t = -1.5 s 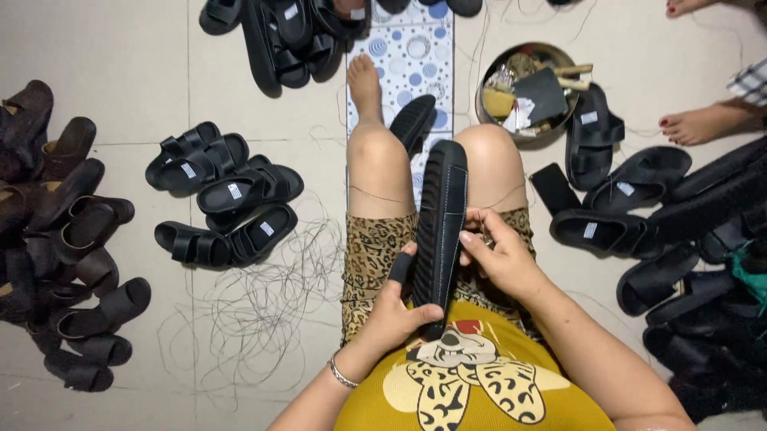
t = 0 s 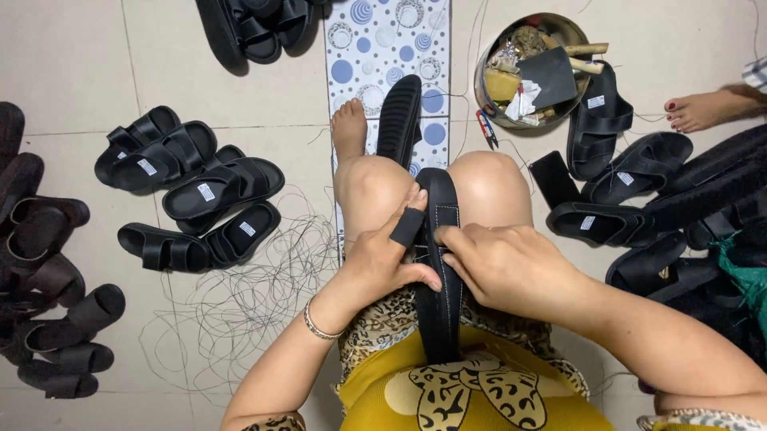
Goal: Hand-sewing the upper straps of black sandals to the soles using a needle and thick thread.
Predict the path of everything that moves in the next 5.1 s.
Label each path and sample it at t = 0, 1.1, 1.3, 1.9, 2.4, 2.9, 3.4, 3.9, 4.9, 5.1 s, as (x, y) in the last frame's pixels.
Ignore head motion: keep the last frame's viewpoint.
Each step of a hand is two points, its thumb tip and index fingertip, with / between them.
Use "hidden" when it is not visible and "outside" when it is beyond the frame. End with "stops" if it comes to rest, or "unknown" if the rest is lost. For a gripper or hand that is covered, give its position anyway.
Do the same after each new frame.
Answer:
black sandal with white side stitching: (439, 263) (451, 262) (443, 245) (437, 243) (437, 264) (437, 264) (437, 264) (437, 264) (441, 260) (442, 258)
sewing awl: hidden (504, 245) (516, 290) (544, 262) hidden hidden hidden hidden (507, 248) (503, 254)
thick sewing thread: hidden (496, 244) (493, 258) (484, 270) (430, 248) (501, 240) (421, 188) (480, 244) (501, 235) (501, 235)
left hand: (445, 291)/(428, 192) (417, 242)/(417, 235) (469, 345)/(451, 330) (477, 289)/(467, 313) (454, 395)/(430, 388) (420, 320)/(428, 332) (339, 84)/(363, 76) (286, 151)/(282, 139) (443, 269)/(440, 174) (445, 267)/(442, 174)
right hand: (445, 258)/(446, 243) (508, 264)/(494, 262) (510, 304)/(506, 290) (513, 274)/(510, 256) (452, 283)/(429, 272) (696, 175)/(692, 157) (507, 285)/(483, 296) (573, 223)/(552, 196) (509, 270)/(468, 245) (513, 281)/(466, 243)

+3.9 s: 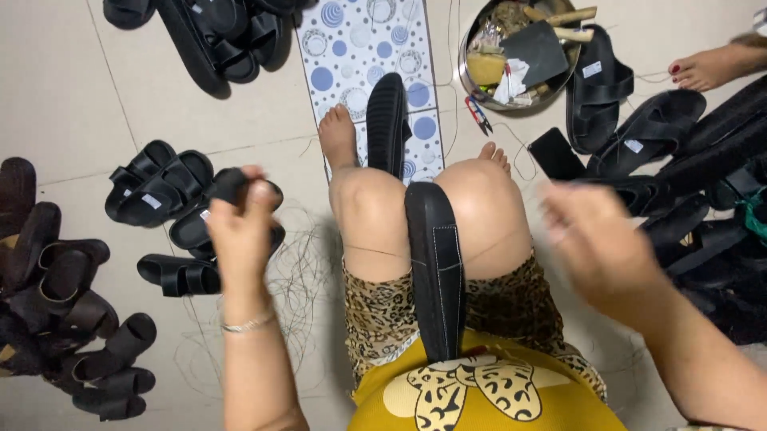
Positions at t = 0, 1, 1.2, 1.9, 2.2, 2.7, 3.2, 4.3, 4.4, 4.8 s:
sewing awl: hidden (497, 258) (494, 262) (468, 254) (499, 251) (545, 263) (508, 265) hidden hidden hidden
thick sewing thread: (467, 257) (491, 244) (491, 244) (416, 261) (462, 254) (456, 255) (437, 251) (397, 221) (388, 216) (459, 246)
left hand: (262, 186)/(258, 173) (431, 288)/(415, 193) (434, 284)/(417, 194) (396, 305)/(414, 285) (421, 263)/(422, 247) (443, 308)/(424, 326) (467, 289)/(463, 310) (343, 104)/(373, 103) (320, 102)/(348, 111) (310, 206)/(300, 170)
right hand: (564, 225)/(542, 195) (502, 280)/(456, 259) (509, 289)/(456, 255) (468, 269)/(455, 229) (537, 272)/(494, 237) (510, 277)/(513, 289) (477, 276)/(459, 278) (499, 278)/(492, 314) (508, 225)/(499, 258) (509, 246)/(483, 214)

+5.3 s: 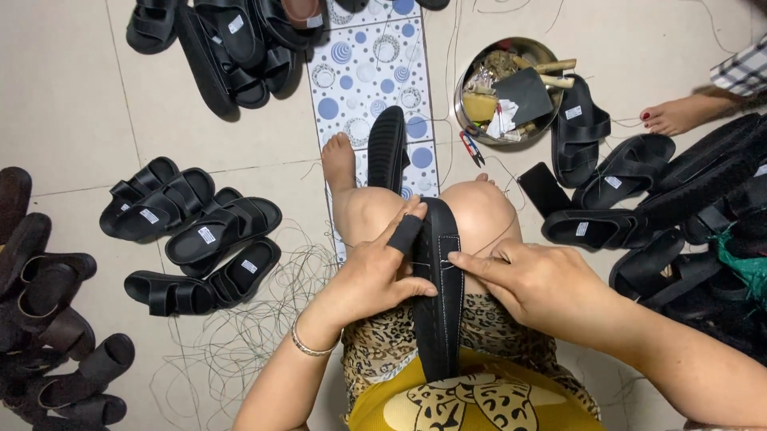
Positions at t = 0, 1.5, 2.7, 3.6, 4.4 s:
sewing awl: (494, 259) (513, 269) hidden (570, 200) hidden
thick sewing thread: (489, 244) (439, 259) (470, 257) (467, 248) (487, 225)
left hand: (436, 294)/(422, 203) (352, 230)/(340, 205) (413, 306)/(412, 312) (292, 160)/(290, 157) (433, 284)/(421, 197)
right hand: (484, 282)/(455, 260) (484, 280)/(468, 265) (615, 157)/(610, 145) (548, 211)/(539, 179) (498, 270)/(456, 249)

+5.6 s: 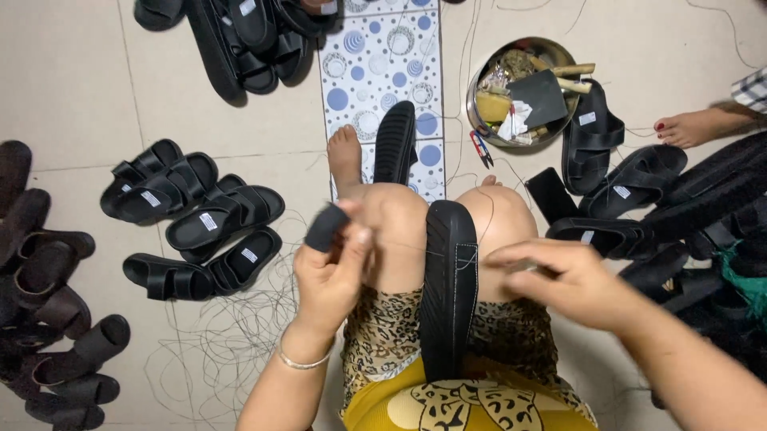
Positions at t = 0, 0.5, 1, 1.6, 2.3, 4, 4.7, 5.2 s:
black sandal with white side stitching: (449, 290) (446, 266) (445, 290) (445, 290) (442, 289) (447, 290) stops
sewing awl: (533, 268) (528, 254) hidden hidden (515, 249) (594, 278) (531, 276) (489, 275)
thick sewing thread: (461, 257) (440, 254) (487, 244) (477, 269) (465, 223) (463, 252) (488, 252) (469, 247)
left hand: (368, 238)/(358, 218) (494, 269)/(478, 290) (400, 256)/(397, 262) (390, 105)/(412, 104) (444, 284)/(438, 197) (397, 242)/(388, 252) (428, 190)/(422, 181) (413, 222)/(439, 206)
right hand: (515, 285)/(494, 276) (494, 258)/(486, 269) (643, 137)/(632, 143) (503, 295)/(488, 304) (498, 281)/(473, 239) (579, 288)/(545, 242) (498, 309)/(475, 297) (515, 260)/(505, 248)

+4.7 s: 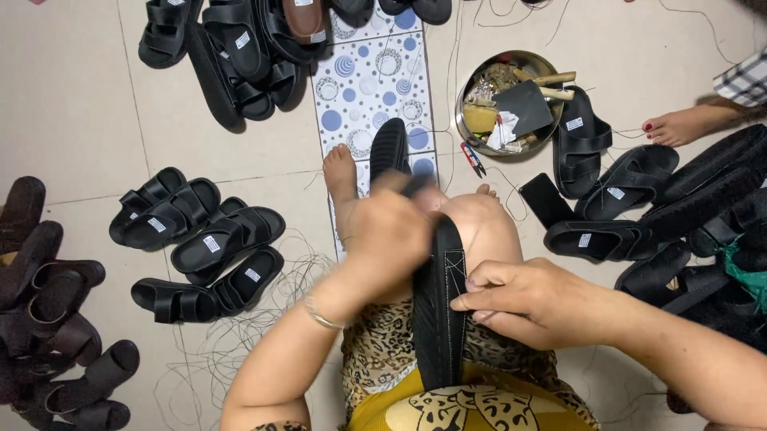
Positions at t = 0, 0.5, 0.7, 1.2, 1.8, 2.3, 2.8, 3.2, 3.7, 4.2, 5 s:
sewing awl: (514, 280) (473, 280) (466, 270) (469, 246) hidden hidden hidden hidden (464, 234) (521, 285) hidden
thick sewing thread: (470, 257) (451, 255) (438, 252) (432, 250) (471, 236) (467, 240) (475, 267) (473, 256) (437, 226) (428, 272) (443, 244)
left hand: (411, 201)/(404, 193) (398, 233)/(421, 216) (414, 203)/(410, 209) (438, 191)/(440, 191) (395, 263)/(393, 244) (447, 275)/(439, 248) (444, 274)/(436, 246) (413, 294)/(424, 303) (399, 232)/(418, 212) (350, 244)/(375, 238) (302, 139)/(315, 157)
right hand: (481, 313)/(458, 302) (497, 264)/(488, 254) (483, 250)/(468, 237) (464, 239)/(462, 229) (548, 217)/(547, 176) (488, 268)/(472, 250) (510, 291)/(490, 277) (649, 230)/(644, 199) (462, 240)/(447, 210) (479, 293)/(469, 299) (498, 233)/(495, 247)

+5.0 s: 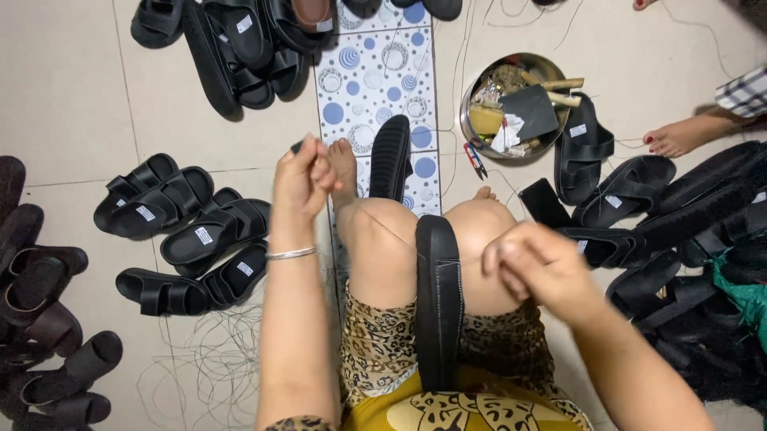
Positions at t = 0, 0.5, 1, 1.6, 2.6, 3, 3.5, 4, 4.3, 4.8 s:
black sandal with white side stitching: (439, 302) (444, 321) (446, 314) (435, 322) (430, 306) (429, 303) (437, 299) (436, 312) (445, 291) (451, 300)
sewing awl: hidden hidden hidden hidden (501, 271) (488, 271) (470, 270) (538, 264) (524, 285) (541, 290)
thick sewing thread: (461, 260) (484, 305) (484, 305) (484, 305) hidden hidden (421, 289) (473, 276) (449, 286) (470, 296)
left hand: (308, 139)/(321, 158) (478, 399)/(421, 305) (470, 367)/(428, 306) (408, 278)/(404, 268) (443, 305)/(433, 235) (444, 298)/(432, 231) (440, 359)/(447, 336) (421, 281)/(421, 249) (466, 316)/(456, 343) (499, 363)/(462, 368)
right hand: (511, 248)/(507, 262) (459, 319)/(456, 275) (474, 337)/(467, 293) (515, 304)/(490, 264) (524, 291)/(461, 275) (490, 289)/(473, 264) (473, 289)/(469, 256) (577, 280)/(531, 239) (497, 295)/(498, 301) (507, 299)/(501, 306)

